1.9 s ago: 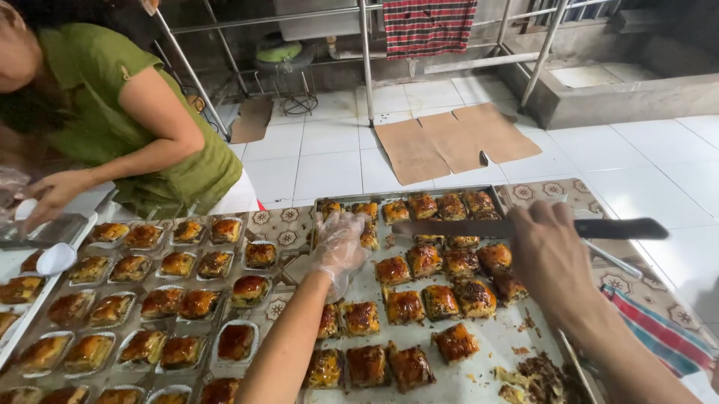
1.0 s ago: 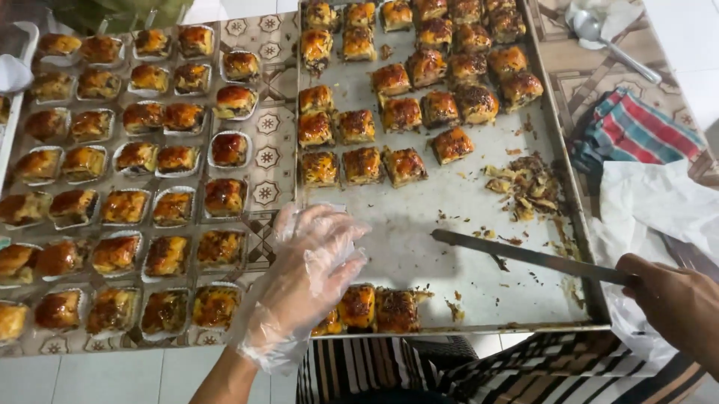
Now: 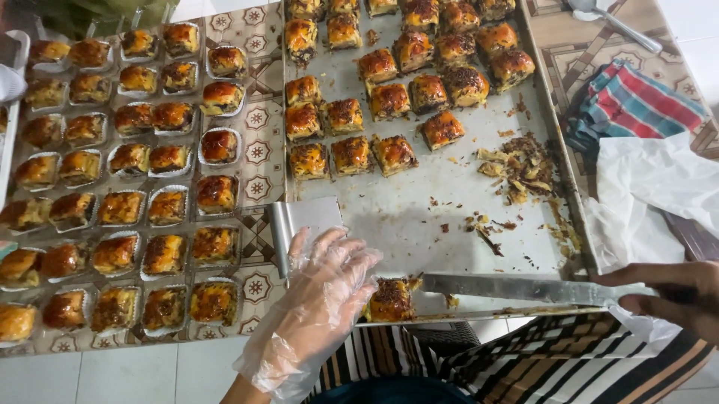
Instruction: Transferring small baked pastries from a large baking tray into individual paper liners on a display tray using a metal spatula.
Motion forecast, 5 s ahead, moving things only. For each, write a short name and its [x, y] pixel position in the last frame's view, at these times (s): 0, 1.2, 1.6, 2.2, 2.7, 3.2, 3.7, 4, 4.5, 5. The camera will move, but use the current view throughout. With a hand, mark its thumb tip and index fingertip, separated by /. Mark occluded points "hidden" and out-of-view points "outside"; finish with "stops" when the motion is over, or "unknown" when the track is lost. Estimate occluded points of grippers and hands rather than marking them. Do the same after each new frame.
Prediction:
long metal spatula with black handle: [573, 293] [605, 290] [586, 294] [579, 261] [559, 267] [544, 284] [538, 290] [535, 296] [534, 299] [532, 292]
left hand: [370, 285]/[376, 259] [376, 294]/[382, 265] [375, 294]/[381, 263] [387, 316]/[395, 277] [385, 321]/[392, 275] [382, 326]/[390, 280] [388, 322]/[382, 278] [384, 321]/[378, 274] [377, 324]/[378, 272] [378, 318]/[378, 275]
right hand: [625, 299]/[599, 287] [658, 284]/[628, 273] [655, 285]/[618, 276] [628, 265]/[596, 250] [590, 264]/[564, 250] [556, 289]/[530, 273] [557, 291]/[528, 277] [556, 300]/[531, 285] [552, 302]/[526, 291] [553, 295]/[530, 282]

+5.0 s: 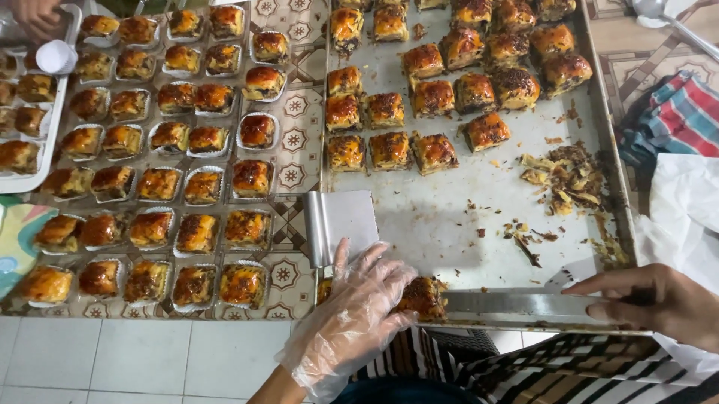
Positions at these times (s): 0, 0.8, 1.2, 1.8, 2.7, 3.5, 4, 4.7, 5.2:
long metal spatula with black handle: [567, 305] [591, 244] stops
steel bench scraper: [342, 226] [343, 221] [342, 221] [393, 196] [422, 258] [413, 253] [405, 241] stops
left hand: [410, 316]/[411, 273] [314, 246]/[308, 212] [287, 224]/[292, 197] [319, 221]/[342, 190] [274, 236]/[271, 224] [293, 253]/[283, 226] [291, 248]/[286, 225] [279, 235]/[308, 212] [284, 234]/[311, 215]
right hand: [591, 311]/[565, 295] [638, 256]/[636, 226] [377, 243]/[369, 202] [401, 220]/[374, 172] [410, 263]/[411, 202] [392, 262]/[394, 207] [388, 260]/[381, 218] [400, 265]/[402, 227] [410, 259]/[404, 228]

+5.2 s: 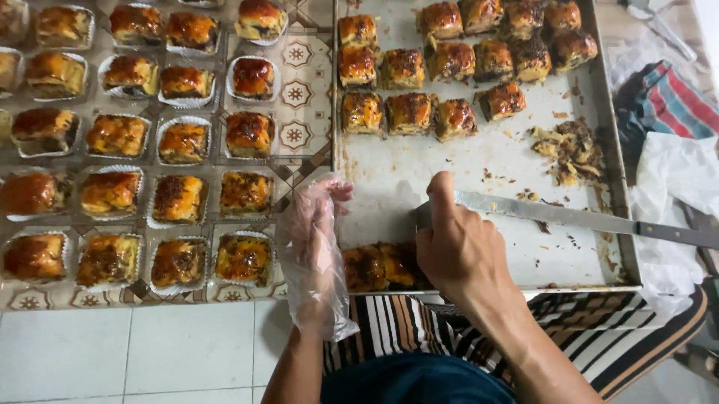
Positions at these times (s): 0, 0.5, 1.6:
steel bench scraper: [425, 220] [423, 204] [435, 222]
left hand: [321, 205]/[342, 185] [308, 210]/[301, 184] [343, 204]/[341, 182]
right hand: [437, 235]/[432, 203] [430, 204]/[426, 178] [449, 226]/[444, 195]

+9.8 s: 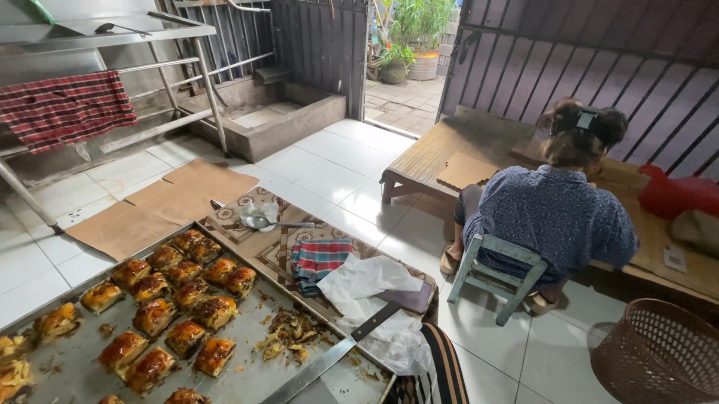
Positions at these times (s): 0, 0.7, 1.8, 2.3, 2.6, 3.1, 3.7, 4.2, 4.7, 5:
long metal spatula with black handle: [327, 360] [327, 360] [327, 360] [328, 353] [327, 347] [351, 340] [375, 312] [379, 352] [341, 361] [337, 373]
steel bench scraper: hidden outside outside outside [287, 402] outside [255, 401] outside outside outside

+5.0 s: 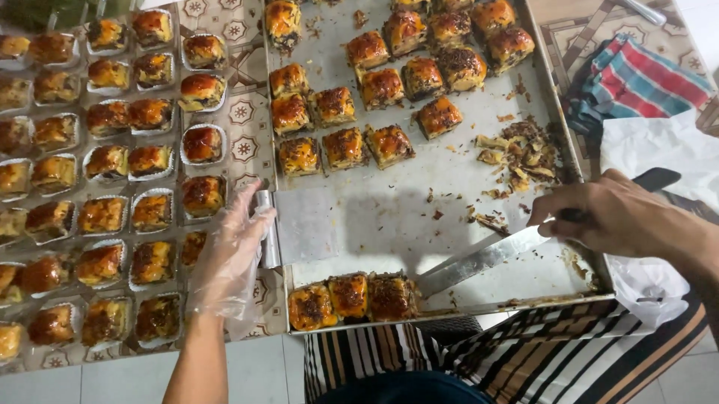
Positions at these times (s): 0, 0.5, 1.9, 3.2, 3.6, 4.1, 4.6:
long metal spatula with black handle: [539, 235] [530, 235] [542, 99] [477, 7] outside outside outside
glazed square pastry: [393, 297] [397, 293] [393, 132] [346, 20] [304, 15] [279, 7] outside
left hand: [268, 212]/[256, 181] [333, 288]/[354, 240] [380, 150]/[384, 91] [327, 79]/[316, 50] [321, 151]/[312, 118] [311, 153]/[299, 131] [302, 173]/[293, 146]
right hand: [549, 236]/[533, 227] [547, 232]/[530, 224] [573, 93]/[559, 94] outside outside outside outside

